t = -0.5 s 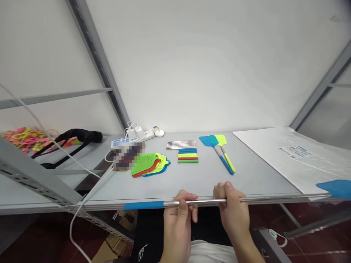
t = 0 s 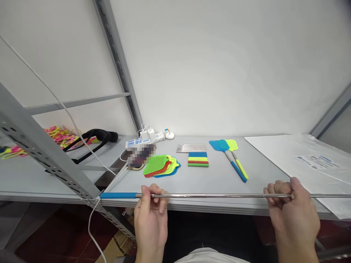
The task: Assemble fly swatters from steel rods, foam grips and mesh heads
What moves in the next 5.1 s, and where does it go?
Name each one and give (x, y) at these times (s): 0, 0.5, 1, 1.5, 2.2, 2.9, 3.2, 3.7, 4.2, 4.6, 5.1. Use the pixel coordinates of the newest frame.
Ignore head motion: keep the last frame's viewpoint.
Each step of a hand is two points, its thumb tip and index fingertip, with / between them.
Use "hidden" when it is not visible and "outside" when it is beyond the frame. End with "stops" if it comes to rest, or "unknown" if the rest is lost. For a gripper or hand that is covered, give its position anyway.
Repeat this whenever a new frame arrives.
blue fly swatter: (252, 196) (250, 193) (255, 195) (246, 187) (226, 187) (237, 185) (239, 192) (229, 162) (249, 153) (243, 154) (244, 155)
left hand: (146, 186)/(157, 194) (154, 186)/(162, 187) (157, 188)/(168, 191) (166, 192)/(180, 197) (146, 181)/(154, 189) (189, 180)/(204, 175) (162, 176)/(182, 176) (193, 180)/(198, 181) (182, 171)/(183, 169) (182, 174)/(183, 171) (185, 176)/(185, 174)
right hand: (287, 177)/(294, 201) (288, 178)/(291, 197) (265, 179)/(262, 191) (239, 175)/(225, 177) (289, 179)/(268, 167) (249, 171)/(226, 161) (247, 178)/(224, 165) (214, 178)/(201, 174) (249, 158)/(252, 157) (242, 161)/(245, 159) (254, 170)/(247, 165)

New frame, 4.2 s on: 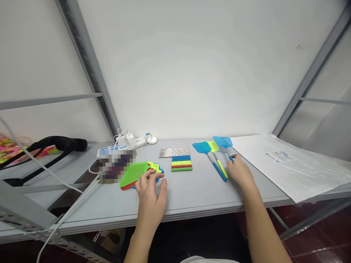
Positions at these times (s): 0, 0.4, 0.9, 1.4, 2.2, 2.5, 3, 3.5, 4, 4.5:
blue fly swatter: (229, 154) (223, 155) (224, 157) (225, 157) (223, 157) (224, 157) (218, 156) stops
green foam grip: (182, 169) (182, 169) (182, 169) (182, 169) (182, 169) (182, 169) (182, 169) (183, 171) (184, 180) (183, 185)
telescopic steel rod: hidden hidden hidden hidden hidden hidden hidden (173, 150) (173, 144) (237, 162)
left hand: (165, 180)/(165, 177) (164, 182)/(165, 179) (167, 184)/(168, 182) (169, 184)/(169, 182) (169, 184)/(170, 183) (170, 184)/(171, 183) (171, 184)/(172, 182) (183, 179)/(184, 174) (177, 186)/(179, 179) (179, 188)/(180, 187)
right hand: (229, 160)/(231, 158) (223, 163)/(226, 161) (233, 171)/(227, 166) (225, 177)/(226, 166) (227, 179)/(226, 172) (227, 178)/(227, 174) (226, 176)/(227, 171) (177, 148)/(178, 144) (173, 143)/(174, 141) (225, 160)/(230, 158)

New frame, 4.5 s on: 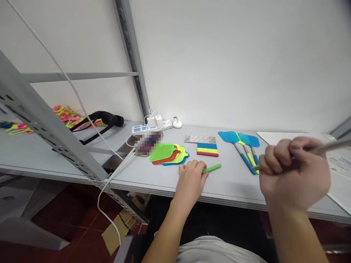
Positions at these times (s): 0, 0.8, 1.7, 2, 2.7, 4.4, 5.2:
green foam grip: (209, 169) (209, 176) (211, 173) (213, 180) (200, 192) (154, 175) (202, 201)
telescopic steel rod: (302, 155) (262, 158) (226, 143) (246, 157) (232, 175) (162, 149) (224, 192)
green mesh swatter head: (162, 152) (162, 152) (162, 152) (162, 152) (162, 152) (207, 151) (279, 177)
left hand: (206, 172)/(208, 171) (219, 176)/(219, 171) (216, 171)/(220, 172) (222, 180)/(224, 176) (162, 170)/(193, 173) (162, 168)/(163, 168) (209, 203)/(211, 195)
right hand: (280, 150)/(291, 149) (244, 153)/(246, 154) (212, 148)/(208, 148) (248, 140)/(238, 146) (247, 152)/(235, 177) (213, 156)/(206, 150) (275, 179)/(263, 182)

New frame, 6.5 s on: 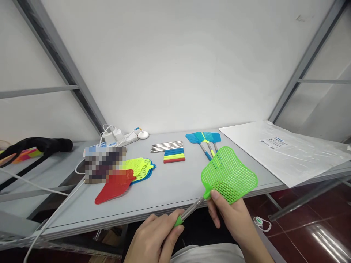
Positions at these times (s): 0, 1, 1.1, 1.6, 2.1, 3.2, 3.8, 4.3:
green foam grip: (172, 226) (163, 227) (160, 218) (130, 253) (1, 261) (32, 241) (59, 227) (96, 229)
telescopic steel rod: (191, 210) (194, 213) (195, 209) (171, 228) (168, 206) (205, 195) (213, 189) (203, 202)
green mesh swatter head: (229, 176) (250, 196) (248, 199) (223, 202) (289, 174) (321, 159) (322, 167) (292, 184)
left hand: (178, 230)/(184, 212) (171, 221)/(159, 205) (163, 216)/(154, 197) (183, 220)/(184, 215) (95, 222)/(98, 223) (88, 216)/(103, 213) (100, 208)/(114, 207) (133, 210)/(147, 210)
right hand: (212, 188)/(213, 211) (206, 200)/(205, 205) (209, 196)/(206, 202) (192, 204)/(192, 219) (258, 170)/(266, 189) (260, 171)/(265, 191) (263, 169)/(262, 183) (208, 193)/(206, 206)

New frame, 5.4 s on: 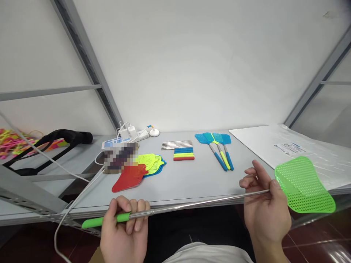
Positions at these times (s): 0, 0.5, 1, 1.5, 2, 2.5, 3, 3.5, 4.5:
green foam grip: (105, 221) (124, 214) (125, 221) (152, 212) (240, 176) (223, 161) (220, 160) stops
telescopic steel rod: (200, 203) (184, 208) (181, 206) (191, 210) (235, 149) (219, 148) hidden hidden (214, 149)
green mesh swatter head: (304, 186) (256, 204) (248, 192) (244, 214) (228, 120) (208, 134) stops
red foam grip: (184, 159) (184, 159) (184, 159) (184, 159) (184, 159) (184, 159) (184, 159) (185, 161) (175, 188)
telescopic steel rod: hidden hidden hidden hidden hidden hidden hidden (174, 144) (238, 163)
left hand: (120, 199)/(125, 214) (136, 194)/(144, 214) (137, 196)/(147, 217) (163, 193)/(177, 209) (139, 184)/(141, 186) (135, 184)/(138, 185) (148, 183)/(152, 186) (187, 170)/(185, 161) (171, 184)/(171, 187)
right hand: (275, 180)/(257, 164) (217, 195)/(199, 176) (236, 192)/(220, 179) (195, 207)/(188, 188) (227, 141)/(226, 148) (212, 145)/(214, 141) (198, 140)/(200, 136) (173, 144)/(173, 140) (244, 155)/(236, 166)

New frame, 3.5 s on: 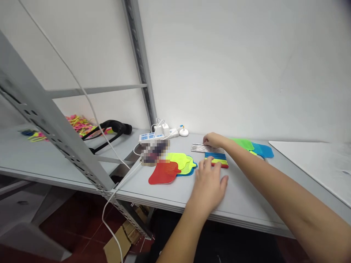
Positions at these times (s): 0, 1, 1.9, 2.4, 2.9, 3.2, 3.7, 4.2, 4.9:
red foam grip: (219, 165) (214, 193) (227, 202) (225, 186) (221, 177) (219, 177) (217, 176) stops
telescopic steel rod: (204, 145) (325, 186) (295, 188) (280, 167) (256, 148) (256, 148) (219, 155) (222, 156) (222, 158)
left hand: (226, 176)/(222, 166) (218, 189)/(215, 192) (239, 206)/(242, 206) (239, 185)/(232, 195) (232, 178)/(234, 183) (230, 178)/(228, 187) (224, 174)/(226, 174) (227, 176)/(229, 182) (227, 177)/(229, 183)
right hand: (203, 144)/(203, 141) (337, 178)/(321, 189) (301, 177)/(286, 198) (286, 156)/(270, 169) (253, 140)/(241, 155) (255, 136)/(244, 153) (220, 160)/(211, 163) (270, 173)/(275, 176) (271, 179)/(277, 182)

